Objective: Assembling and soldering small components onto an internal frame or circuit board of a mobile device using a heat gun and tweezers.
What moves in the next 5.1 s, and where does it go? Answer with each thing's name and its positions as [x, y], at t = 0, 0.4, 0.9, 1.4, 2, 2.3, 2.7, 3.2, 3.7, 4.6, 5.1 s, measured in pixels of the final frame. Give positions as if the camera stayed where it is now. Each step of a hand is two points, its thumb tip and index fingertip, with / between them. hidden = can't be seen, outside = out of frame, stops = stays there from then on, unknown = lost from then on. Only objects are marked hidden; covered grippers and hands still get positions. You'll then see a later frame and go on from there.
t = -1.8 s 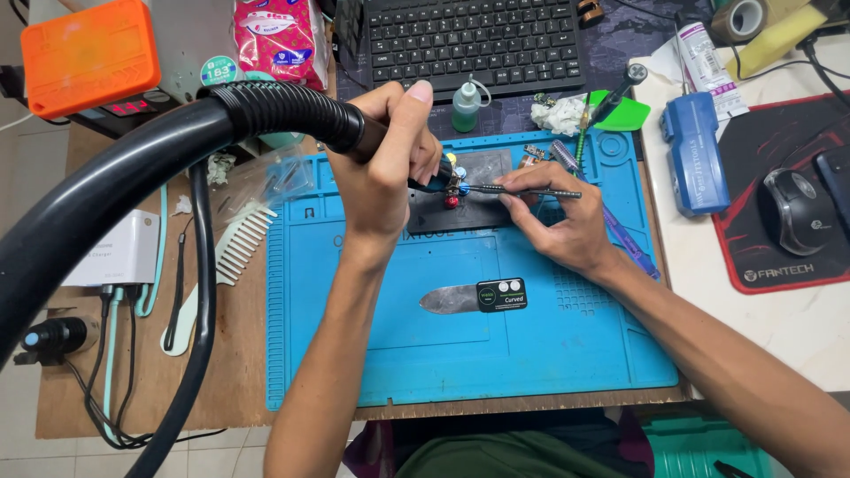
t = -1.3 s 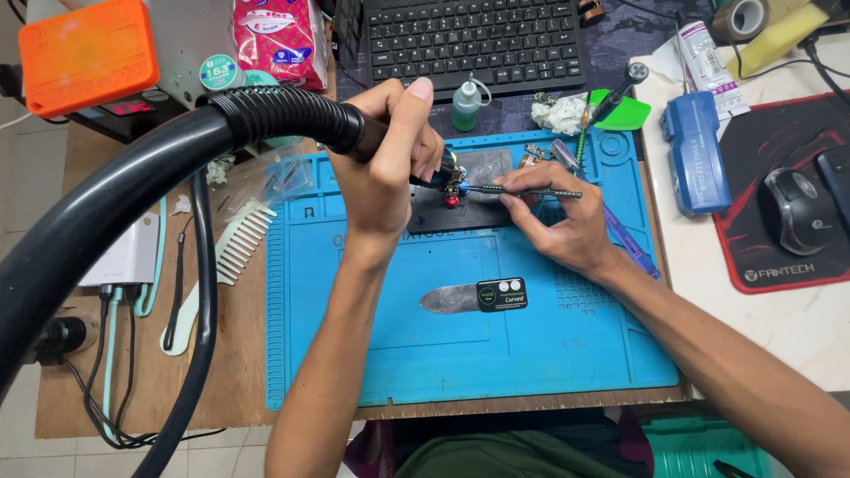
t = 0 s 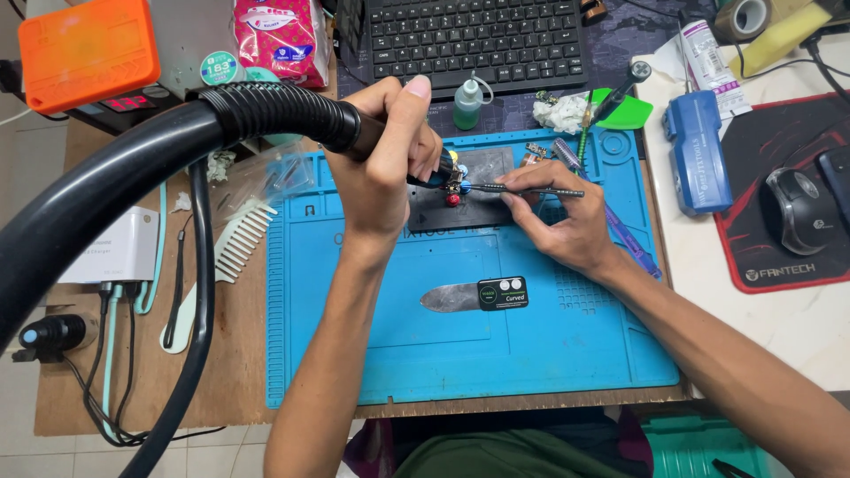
black heat gun with hose: [371, 135] [371, 136] [331, 141] [256, 206] [159, 281] [120, 318] [93, 335] [99, 327] [206, 251] outside outside
metal tweezers: [523, 190] [525, 190] [527, 190] [528, 190] [497, 189] [400, 170] [361, 160] [386, 149] [575, 152] [329, 306] [249, 352]
left hand: [424, 86]/[405, 153] [426, 84]/[407, 151] [378, 82]/[369, 151] [273, 143]/[270, 208] [171, 218]/[186, 281] [151, 255]/[167, 315] [136, 274]/[157, 329] [136, 270]/[157, 322] [216, 185]/[238, 242] outside outside
right hand: [507, 195]/[510, 188] [507, 198]/[511, 189] [507, 195]/[512, 188] [509, 196]/[514, 190] [470, 198]/[474, 189] [387, 181]/[388, 173] [351, 171]/[353, 162] [374, 160]/[371, 146] [568, 153]/[547, 153] [306, 312]/[295, 299] [259, 330]/[244, 336]

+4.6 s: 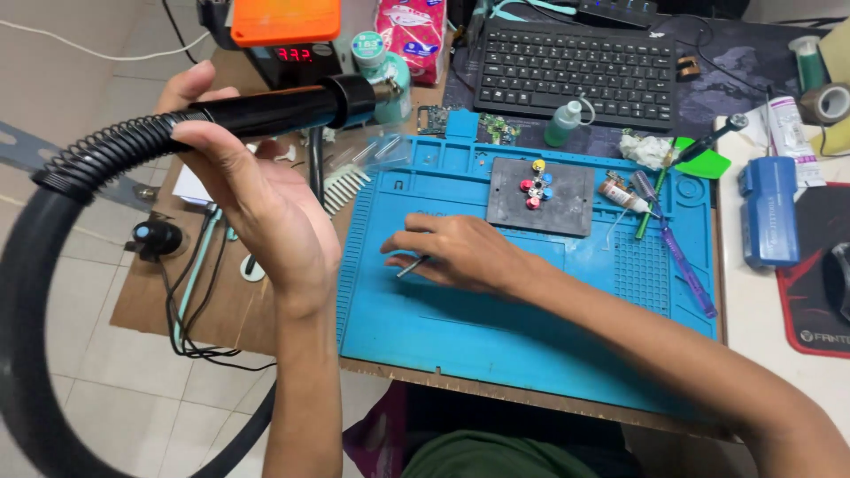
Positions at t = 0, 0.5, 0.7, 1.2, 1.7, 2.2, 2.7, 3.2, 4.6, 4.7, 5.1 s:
black heat gun with hose: [272, 112] [91, 85] [27, 76] [114, 53] [215, 34] [220, 42] [234, 62] stops
metal tweezers: [414, 264] [324, 293] [314, 302] [405, 280] [404, 271] [394, 247] [400, 180] [412, 198] stops
left hand: [183, 135]/[211, 82] [36, 133]/[55, 88] outside/[8, 85] [124, 123]/[132, 103] [205, 83]/[231, 71] [220, 107]/[252, 101] [198, 106]/[258, 110] [325, 92]/[333, 130] [523, 97]/[511, 138] [507, 98]/[503, 139] [538, 135]/[522, 169]
right hand: [393, 264]/[385, 251] [334, 277]/[321, 279] [320, 301]/[313, 289] [393, 281]/[422, 263] [412, 268]/[411, 263] [399, 251]/[398, 248] [416, 193]/[400, 172] [439, 207]/[432, 191] [584, 223]/[596, 235] [584, 223]/[596, 235] [586, 220]/[586, 223]

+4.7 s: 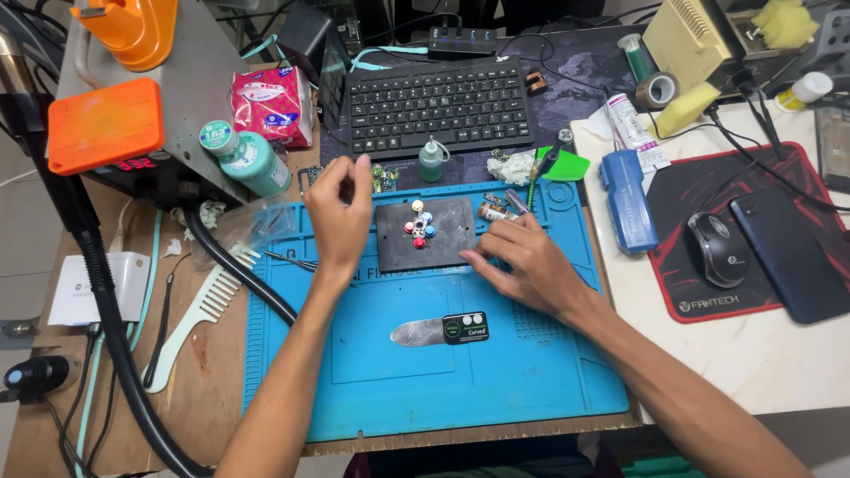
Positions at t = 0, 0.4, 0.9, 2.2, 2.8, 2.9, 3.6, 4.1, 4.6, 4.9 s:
green-handled blade tool: [533, 183] [533, 183] [533, 183] [533, 183] [533, 183] [533, 183] [517, 193] [559, 164] [568, 165] [566, 167]
small glue bottle with white cap: [495, 212] [495, 212] [495, 212] [495, 212] [495, 212] [495, 212] [495, 212] [509, 222] [501, 189] [495, 167]
left hand: [358, 157]/[367, 193] [394, 185]/[390, 219] [416, 196]/[410, 219] [386, 185]/[389, 197] [423, 217]/[439, 226] [425, 218]/[440, 228] [436, 224]/[452, 229] [496, 230]/[516, 227] [515, 216]/[517, 223] [496, 166]/[494, 172]
right hand: [466, 253]/[480, 261] [464, 252]/[465, 254] [506, 196]/[495, 182] [433, 276]/[440, 278] [538, 205]/[538, 206] [537, 210]/[536, 205] [510, 207]/[523, 188] [563, 180]/[563, 155] [578, 180]/[573, 156] [575, 183]/[569, 160]

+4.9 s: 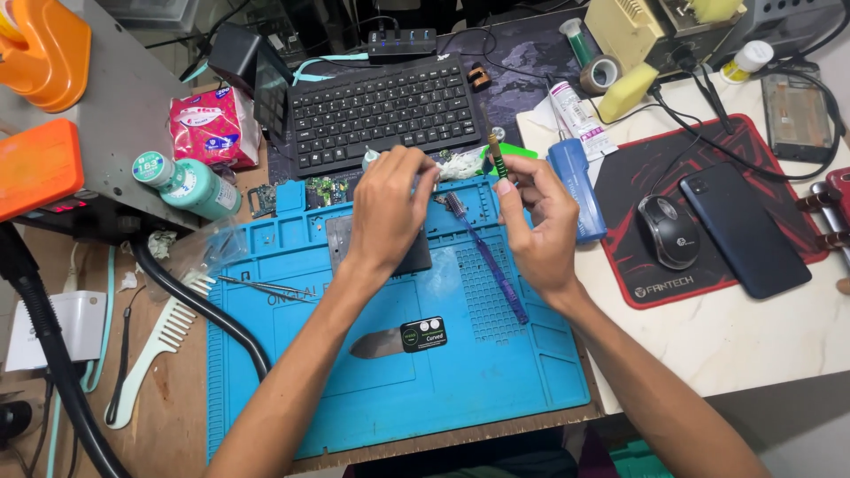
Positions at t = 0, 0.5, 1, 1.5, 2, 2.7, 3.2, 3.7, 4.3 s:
green-handled blade tool: [499, 165] [490, 163] [465, 198] [418, 227] [410, 221] [406, 227] [394, 239] stops
small glue bottle with white cap: [436, 170] [427, 165] [419, 160] stops
left hand: [434, 170]/[433, 176] [427, 149]/[425, 154] [357, 184]/[355, 186] [361, 257]/[340, 215] [365, 282]/[347, 216] stops
right hand: [506, 181]/[499, 158] [502, 188]/[493, 162] [468, 201]/[458, 181] [436, 226]/[420, 222] [422, 222]/[399, 224] [431, 221]/[406, 231] [407, 246]/[395, 242] [409, 254]/[394, 252] [414, 250]/[395, 241]

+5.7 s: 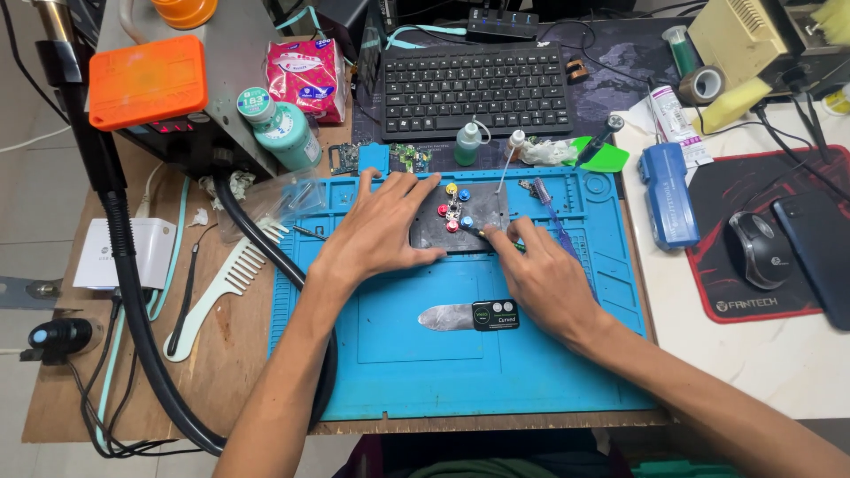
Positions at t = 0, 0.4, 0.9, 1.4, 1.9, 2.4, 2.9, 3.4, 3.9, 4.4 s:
green-handled blade tool: [502, 239] [490, 240] [489, 230] [491, 227] [501, 228] [492, 206] [512, 223] [488, 208] stops
right hand: [509, 246]/[494, 236] [510, 249]/[487, 237] [496, 237]/[490, 240] [496, 229]/[494, 234] [510, 231]/[507, 226] [497, 215]/[492, 208] [513, 228]/[508, 220] [498, 210]/[488, 208] stops

